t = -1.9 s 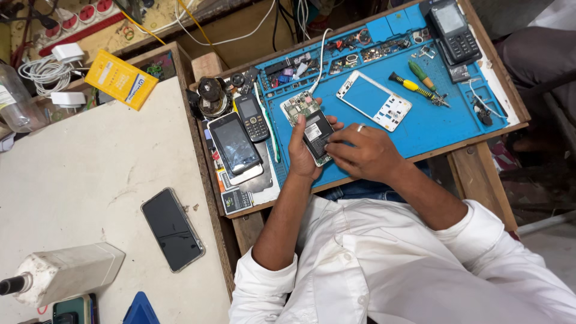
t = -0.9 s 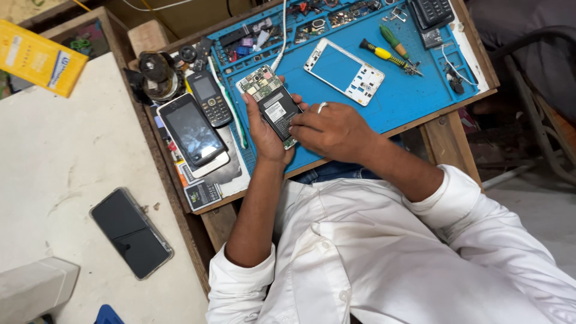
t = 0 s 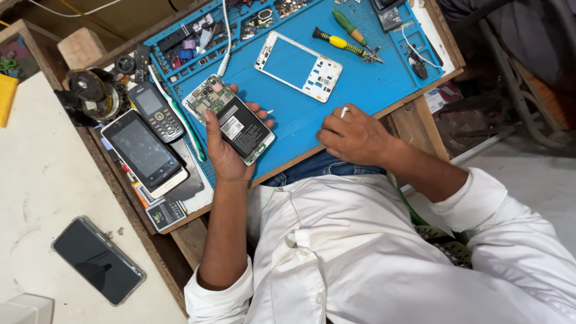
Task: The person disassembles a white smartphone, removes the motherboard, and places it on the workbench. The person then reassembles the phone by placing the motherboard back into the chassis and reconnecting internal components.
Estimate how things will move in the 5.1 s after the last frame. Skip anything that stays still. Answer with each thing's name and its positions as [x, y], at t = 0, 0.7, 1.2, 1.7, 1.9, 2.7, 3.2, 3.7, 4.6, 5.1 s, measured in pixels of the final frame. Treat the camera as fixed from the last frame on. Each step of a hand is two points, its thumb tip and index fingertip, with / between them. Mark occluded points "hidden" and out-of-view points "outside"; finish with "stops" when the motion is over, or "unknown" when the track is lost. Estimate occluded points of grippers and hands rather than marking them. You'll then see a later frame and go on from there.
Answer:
opened white smartphone chassis with black battery: [229, 120] [238, 113] [236, 118] [231, 113] [233, 113] [233, 119] [228, 113] [205, 110] [205, 112] [210, 113]
green phone motherboard: [210, 97] [227, 91] [228, 97] [220, 93] [222, 93] [222, 97] [216, 92] [180, 97] [183, 102] [186, 102]
left hand: [203, 113]/[234, 87] [229, 105]/[252, 88] [244, 113]/[251, 93] [238, 108]/[248, 92] [238, 107]/[247, 91] [240, 110]/[248, 94] [210, 109]/[244, 89] [162, 129]/[209, 83] [191, 125]/[219, 89] [191, 127]/[224, 97]
right hand: [325, 146]/[322, 137] [330, 162]/[326, 147] [413, 58]/[408, 58] [408, 31]/[399, 22] [397, 35]/[395, 26] [390, 46]/[399, 42] [419, 20]/[417, 11] [263, 103]/[259, 96] [251, 114]/[246, 106] [247, 116]/[245, 106]

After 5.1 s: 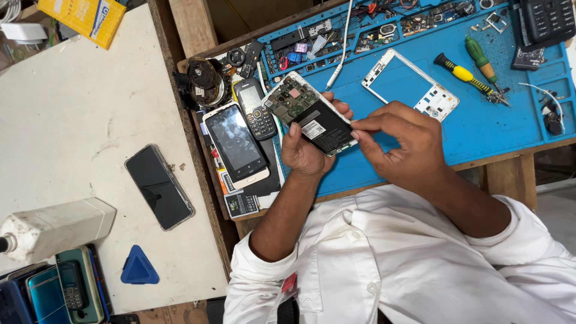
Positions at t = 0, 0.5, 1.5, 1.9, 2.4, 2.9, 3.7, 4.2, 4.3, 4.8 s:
opened white smartphone chassis with black battery: [311, 113] [311, 116] [319, 121] [319, 108] [310, 103] [305, 102] [301, 101] [307, 103] stops
green phone motherboard: [291, 97] [291, 100] [300, 106] [300, 87] [290, 84] [282, 85] [280, 88] [288, 84] [288, 83] [290, 79]
left hand: [292, 126]/[328, 98] [289, 127]/[325, 100] [307, 135]/[329, 106] [300, 113]/[326, 81] [257, 118]/[317, 71] [250, 122]/[308, 74] [256, 130]/[303, 76] [252, 114]/[312, 71] [253, 114]/[312, 72] [255, 111]/[308, 69]
right hand: [357, 132]/[359, 124] [353, 131]/[359, 122] [356, 124]/[362, 112] [357, 116]/[359, 100] [352, 134]/[343, 125] [335, 150]/[332, 139] [333, 149]/[333, 142] [345, 136]/[338, 138] [341, 138]/[335, 139] [335, 142]/[328, 141]

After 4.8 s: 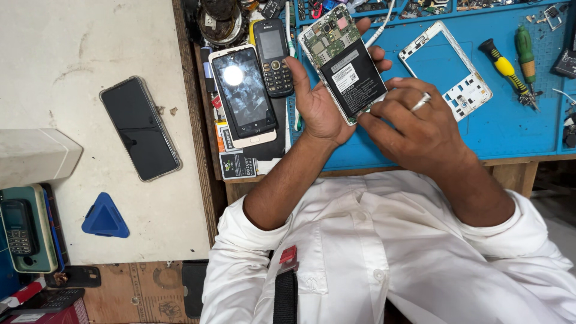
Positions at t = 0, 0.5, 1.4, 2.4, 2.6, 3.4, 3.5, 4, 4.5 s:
opened white smartphone chassis with black battery: [344, 64] [339, 62] [336, 63] [336, 70] [333, 70] [335, 71] [335, 70] [341, 75] [350, 77]
green phone motherboard: [330, 34] [325, 33] [313, 35] [313, 44] [303, 49] [300, 54] [300, 52] [310, 56] [329, 49]
left hand: [280, 65]/[354, 26] [277, 64]/[352, 26] [288, 65]/[343, 28] [291, 78]/[336, 19] [287, 109]/[335, 25] [284, 126]/[334, 28] [283, 122]/[333, 25] [301, 110]/[340, 25] [353, 69]/[353, 26]
right hand: [368, 119]/[362, 117] [363, 117]/[356, 113] [363, 110]/[369, 107] [364, 114]/[373, 107] [368, 119]/[384, 115] [369, 125]/[385, 123] [370, 122]/[385, 120] [377, 123]/[385, 116] [382, 125]/[391, 120]

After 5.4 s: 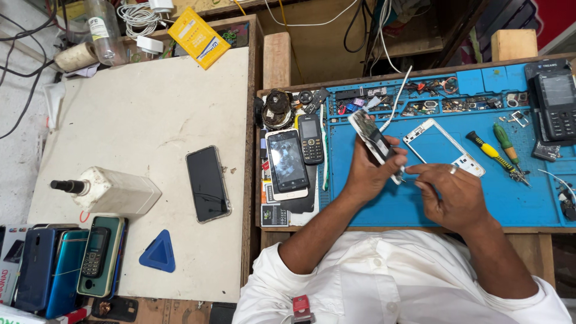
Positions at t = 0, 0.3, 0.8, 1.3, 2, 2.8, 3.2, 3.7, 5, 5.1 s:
opened white smartphone chassis with black battery: [375, 144] [372, 148] [370, 147] [377, 148] [383, 149] [405, 169] [408, 166] [410, 167] [414, 170] [414, 171]
green phone motherboard: [364, 123] [359, 126] [360, 126] [373, 125] [383, 131] [406, 173] [411, 176] [410, 182] [420, 190] [420, 190]
left hand: [402, 158]/[375, 121] [392, 154]/[381, 135] [388, 159]/[377, 120] [337, 142]/[398, 124] [355, 154]/[398, 134] [380, 171]/[421, 166] [382, 177]/[421, 160] [386, 186]/[428, 154] [385, 189]/[432, 157] [388, 190]/[432, 158]
right hand: [415, 178]/[419, 177] [470, 164]/[473, 160] [539, 164]/[545, 162] [505, 152]/[513, 147] [380, 178]/[380, 164] [417, 176]/[420, 165] [415, 179]/[422, 170] [406, 186]/[416, 178] [414, 189]/[411, 181] [419, 190]/[411, 180]

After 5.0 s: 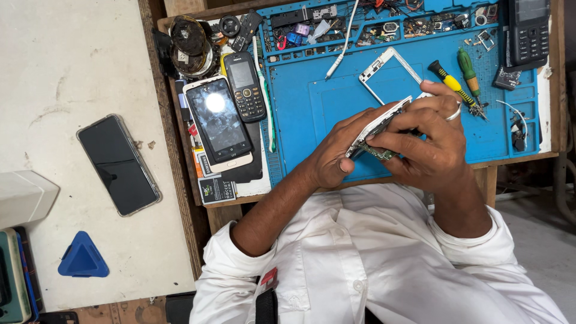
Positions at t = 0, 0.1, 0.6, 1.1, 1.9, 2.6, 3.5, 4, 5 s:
opened white smartphone chassis with black battery: [376, 129] [376, 129] [373, 132] [375, 132] [373, 131] [360, 122] [364, 121] [363, 123] [372, 125]
green phone motherboard: [382, 148] [381, 149] [376, 126] [384, 142] [381, 129] [379, 120] [377, 127] [381, 121] [408, 107]
left hand: [345, 164]/[393, 104] [348, 164]/[394, 106] [346, 149]/[389, 127] [349, 143]/[390, 127] [353, 135]/[392, 124] [374, 132]/[387, 110] [379, 130]/[385, 115] [377, 128]/[389, 111] [372, 123]/[392, 112]
right hand: [374, 146]/[372, 140] [379, 147]/[372, 139] [383, 135]/[406, 111] [405, 131]/[413, 128] [406, 125]/[429, 109] [396, 111]/[406, 101] [389, 107]/[395, 96] [402, 107]/[413, 94] [431, 103]/[420, 69]

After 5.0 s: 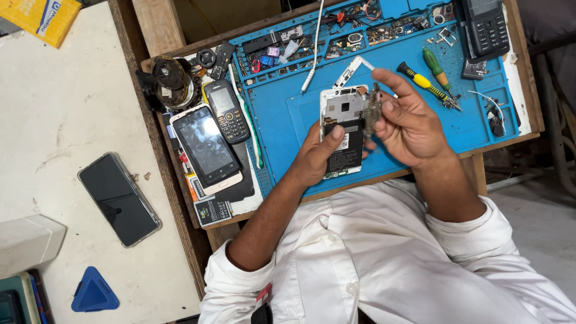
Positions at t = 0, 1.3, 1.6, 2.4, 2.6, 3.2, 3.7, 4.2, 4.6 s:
opened white smartphone chassis with black battery: [343, 131] [342, 131] [339, 128] [336, 127] [338, 125] [340, 120] [336, 122] [346, 118] [349, 120]
green phone motherboard: [372, 110] [357, 112] [390, 98] [405, 84] [415, 90] [409, 123] [366, 113] [344, 119] [347, 132]
left hand: [340, 129]/[360, 116] [336, 122]/[362, 120] [337, 122]/[359, 114] [339, 123]/[358, 115] [343, 124]/[358, 112] [345, 121]/[349, 99] [344, 124]/[336, 96] [346, 130]/[317, 83] [342, 137]/[330, 109]
right hand: [390, 103]/[376, 76] [361, 131]/[362, 87] [372, 112]/[376, 77] [398, 92]/[401, 73] [404, 96]/[414, 83] [393, 111]/[408, 117] [376, 138]/[382, 111] [365, 120]/[357, 110] [360, 135]/[358, 127]

